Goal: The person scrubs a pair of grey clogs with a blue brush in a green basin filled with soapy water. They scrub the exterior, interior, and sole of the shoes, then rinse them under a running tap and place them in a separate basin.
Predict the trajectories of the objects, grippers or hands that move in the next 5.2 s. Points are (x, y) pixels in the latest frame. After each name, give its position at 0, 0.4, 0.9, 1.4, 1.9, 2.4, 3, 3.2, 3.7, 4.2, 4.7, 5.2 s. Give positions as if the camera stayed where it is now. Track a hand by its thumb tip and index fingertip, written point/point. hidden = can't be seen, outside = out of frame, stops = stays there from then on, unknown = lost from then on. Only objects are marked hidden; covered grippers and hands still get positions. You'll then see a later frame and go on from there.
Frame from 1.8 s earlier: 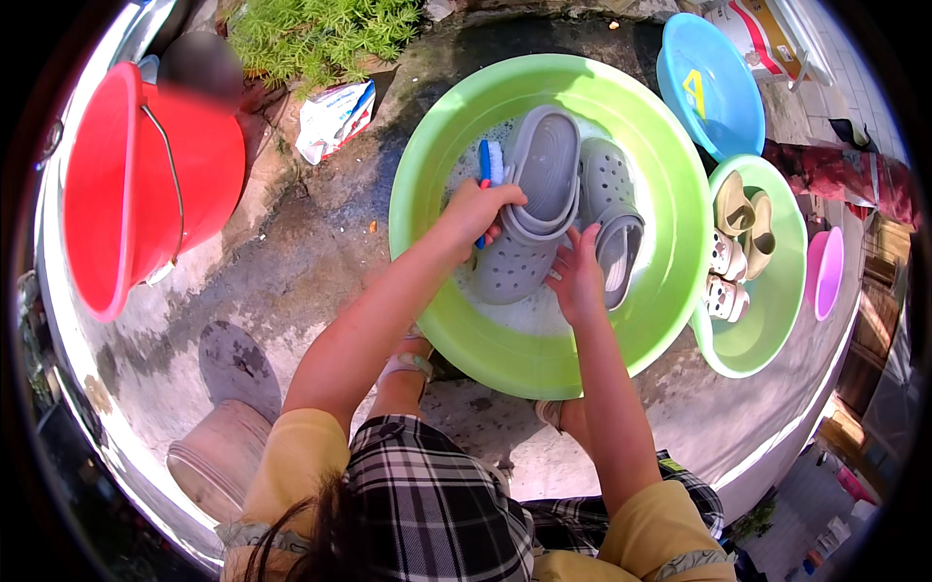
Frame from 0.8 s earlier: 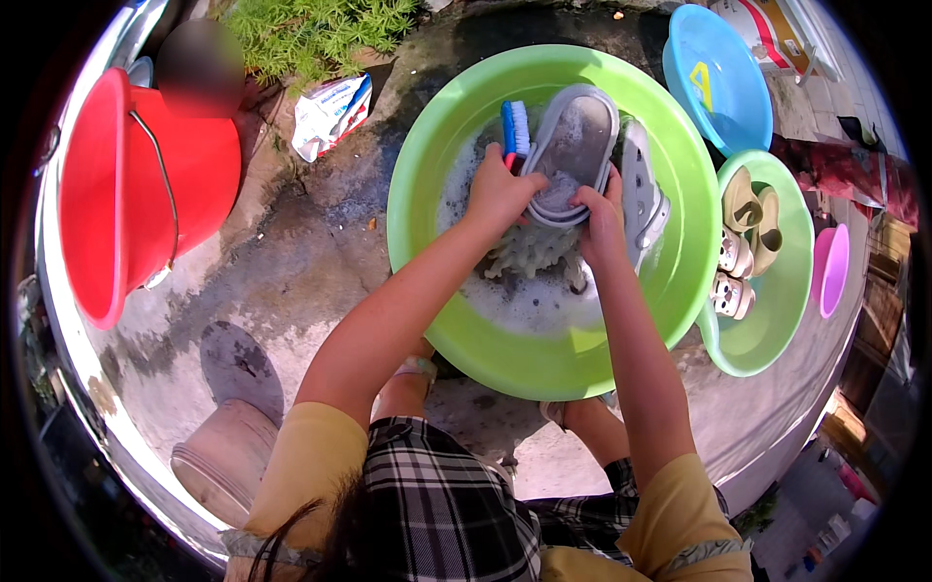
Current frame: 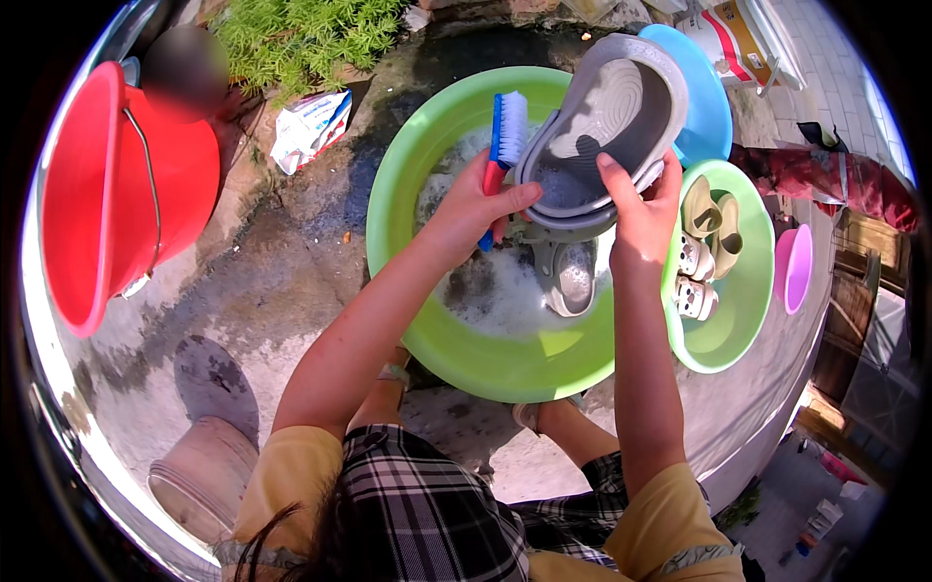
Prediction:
grey clog: (601, 138) (632, 140) (657, 168) (667, 181) (648, 177) (597, 181) (588, 195) (589, 197) (596, 169) (600, 163) (530, 196) (532, 210)
blue scrub brush with red handle: (501, 157) (486, 172) (487, 165) (495, 165) (472, 144) (474, 125) (474, 142) (474, 145) (433, 139) (429, 138) (460, 142) (474, 167)
left hand: (536, 181)/(524, 164) (512, 181)/(507, 178) (517, 190)/(513, 175) (524, 204)/(519, 174) (517, 181)/(497, 149) (518, 176)/(496, 124) (510, 195)/(491, 147) (509, 196)/(488, 150) (470, 160)/(457, 150) (466, 154)/(455, 150) (483, 170)/(458, 169) (490, 198)/(465, 191)
right hand: (606, 158)/(648, 137) (635, 168)/(672, 147) (666, 205)/(695, 178) (721, 221)/(710, 174) (679, 206)/(678, 180) (614, 211)/(604, 201) (602, 189)/(589, 174) (607, 197)/(595, 182) (590, 202)/(604, 195) (594, 205)/(610, 188) (603, 237)/(590, 234) (565, 222)/(557, 206)

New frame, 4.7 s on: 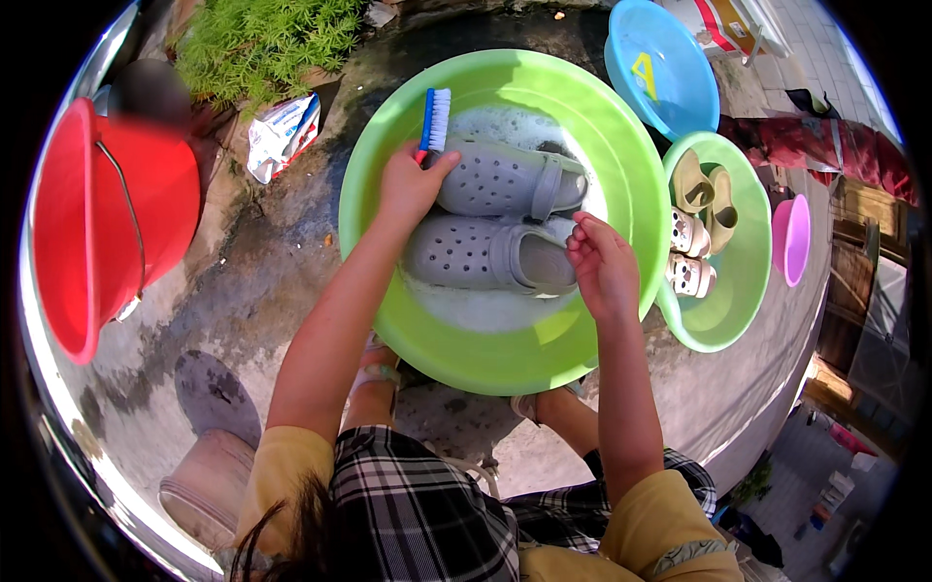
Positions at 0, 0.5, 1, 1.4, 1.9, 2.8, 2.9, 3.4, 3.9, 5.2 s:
grey clog: (510, 182) (514, 197) (513, 197) (525, 198) (528, 199) (521, 183) (514, 186) (548, 203) (587, 229) (567, 221)
blue scrub brush with red handle: (433, 134) (450, 158) (453, 156) (453, 158) (454, 160) (453, 156) (459, 152) (473, 147) (440, 142) (560, 210)
left hand: (459, 160)/(433, 161) (469, 188)/(443, 183) (473, 188)/(447, 181) (471, 190)/(445, 184) (472, 193)/(445, 187) (454, 181)/(446, 172) (459, 180)/(454, 162) (479, 172)/(475, 140) (439, 163)/(436, 141) (526, 202)/(532, 170)
right hand: (587, 219)/(573, 217) (539, 207)/(530, 191) (571, 184)/(569, 173) (607, 140)/(613, 140) (601, 55)/(599, 50) (512, 196)/(522, 199) (507, 188)/(501, 197) (557, 209)/(550, 200) (544, 249)/(558, 226) (543, 233)/(549, 206)

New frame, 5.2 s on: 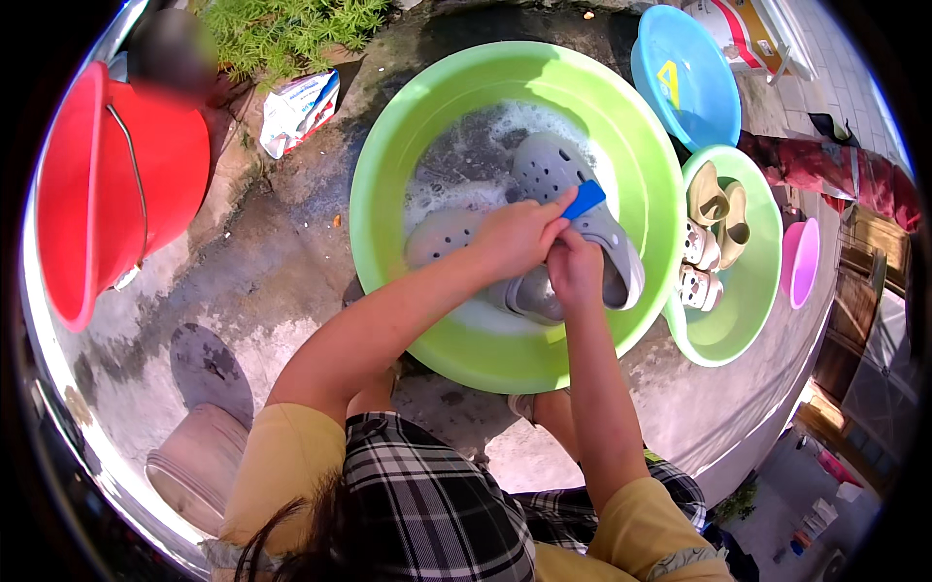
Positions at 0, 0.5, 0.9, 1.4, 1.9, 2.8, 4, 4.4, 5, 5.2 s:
grey clog: (580, 218) (578, 212) (565, 214) (542, 197) (635, 165) (706, 214) (715, 339) (709, 359) (733, 344) (726, 347)
blue scrub brush with red handle: (574, 207) (506, 164) (455, 152) (453, 140) (647, 77) (652, 39) (815, 149) (808, 120) (810, 227) (818, 242)
left hand: (540, 195)/(548, 164) (497, 175)/(495, 158) (466, 164)/(447, 138) (463, 153)/(440, 135) (651, 141)/(616, 129) (698, 150)/(662, 117) (782, 334)/(725, 270) (781, 287)/(721, 245) (759, 326)/(754, 290) (771, 344)/(758, 296)
right hand: (554, 229)/(562, 202) (546, 201)/(558, 195) (548, 206)/(552, 203) (526, 159)/(522, 161) (659, 165)/(626, 144) (750, 257)/(737, 225) (789, 344)/(753, 273) (725, 394)/(718, 296) (745, 360)/(729, 283) (748, 353)/(725, 279)

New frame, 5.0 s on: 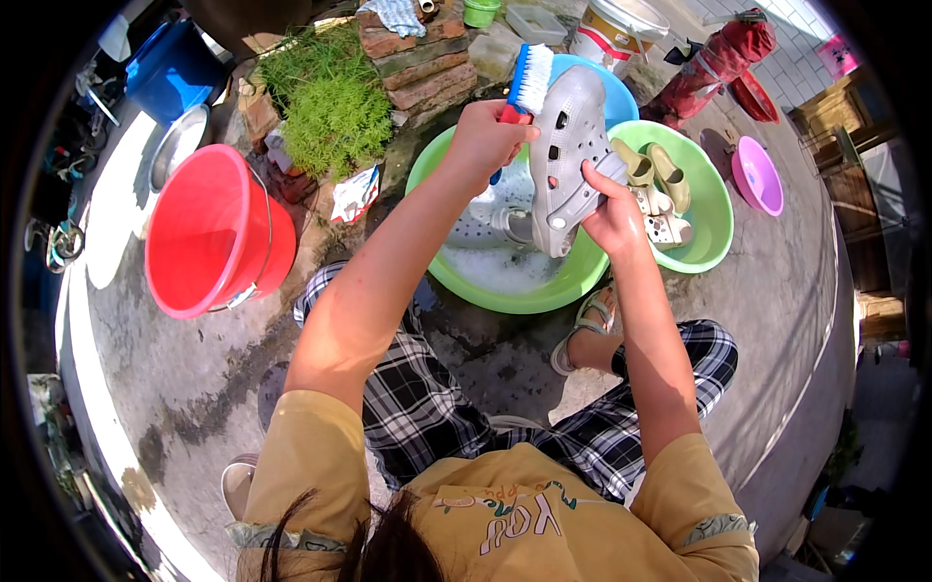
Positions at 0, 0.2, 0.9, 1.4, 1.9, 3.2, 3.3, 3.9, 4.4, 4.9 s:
grey clog: (569, 157) (569, 160) (557, 171) (584, 163) (588, 162) (556, 178) (551, 179) (541, 189) (558, 182) (550, 168)
blue scrub brush with red handle: (521, 99) (526, 99) (512, 94) (545, 120) (521, 169) (524, 242) (515, 228) (528, 197) (539, 202) (535, 187)
left hand: (541, 132)/(531, 126) (547, 131)/(536, 126) (563, 132)/(535, 120) (562, 156)/(544, 138) (559, 183)/(525, 189) (524, 252)/(513, 226) (526, 252)/(514, 218) (537, 222)/(527, 195) (544, 229)/(539, 199) (542, 208)/(534, 183)
right hand: (590, 163)/(572, 150) (592, 161)/(571, 151) (571, 159)/(560, 149) (612, 147)/(585, 134) (642, 146)/(599, 133) (554, 194)/(553, 209) (555, 191)/(551, 204) (551, 208)/(537, 216) (569, 179)/(557, 191) (555, 186)/(544, 198)

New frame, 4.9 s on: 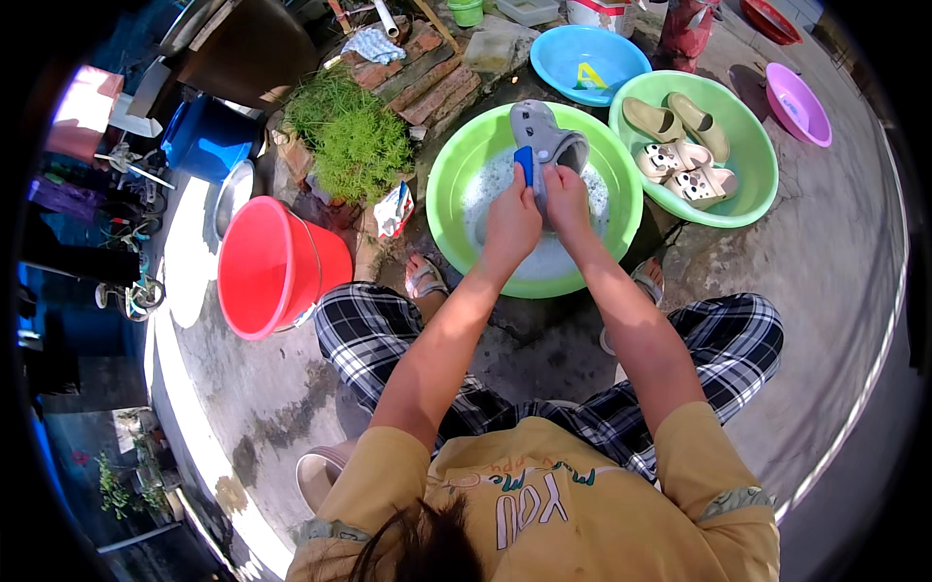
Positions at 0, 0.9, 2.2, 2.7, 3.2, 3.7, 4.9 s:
grey clog: (545, 148) (539, 151) (525, 173) (494, 129) (543, 157) (537, 170) (453, 187)
blue scrub brush with red handle: (524, 172) (543, 196) (460, 127) (417, 118) (485, 177) (504, 148) (345, 139)
left hand: (534, 191)/(525, 167) (536, 211)/(527, 179) (456, 129)/(451, 119) (458, 112)/(442, 116) (502, 202)/(478, 172) (512, 172)/(492, 138) (374, 150)/(374, 154)
right hand: (552, 165)/(549, 179) (559, 163)/(551, 182) (561, 175)/(548, 184) (516, 215)/(526, 192) (545, 157)/(531, 137) (534, 188)/(526, 163) (490, 159)/(475, 162)

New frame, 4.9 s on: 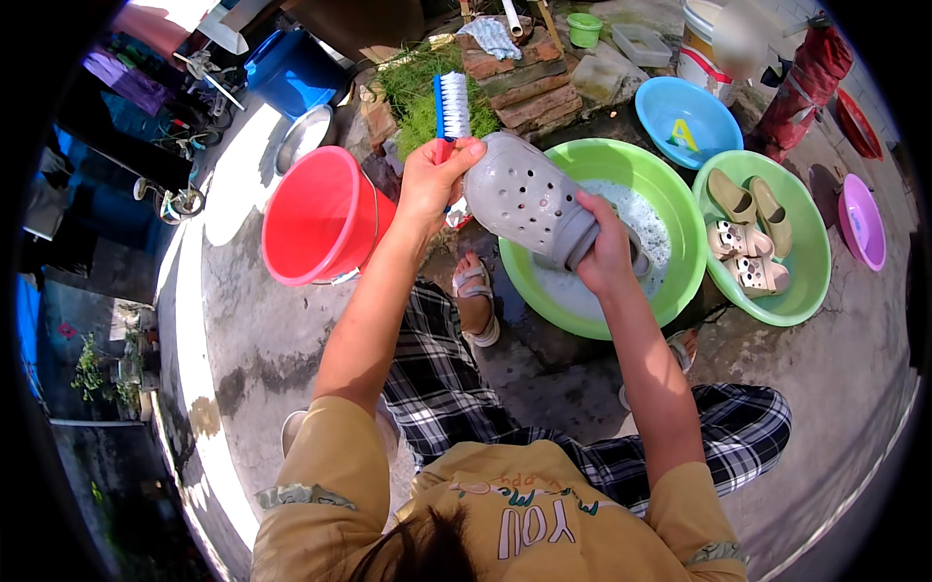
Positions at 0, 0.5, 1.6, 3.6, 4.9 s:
grey clog: (542, 207) (580, 190) (628, 243) (674, 216) (644, 230)
blue scrub brush with red handle: (451, 124) (466, 144) (566, 180) (572, 197) (669, 252)
left hand: (478, 146)/(475, 148) (474, 148)/(483, 171) (555, 190)/(551, 170) (568, 207)/(568, 185) (645, 247)/(658, 237)
right hand: (584, 192)/(567, 189) (572, 215)/(566, 202) (586, 248)/(592, 220) (658, 227)/(640, 212) (637, 239)/(634, 214)

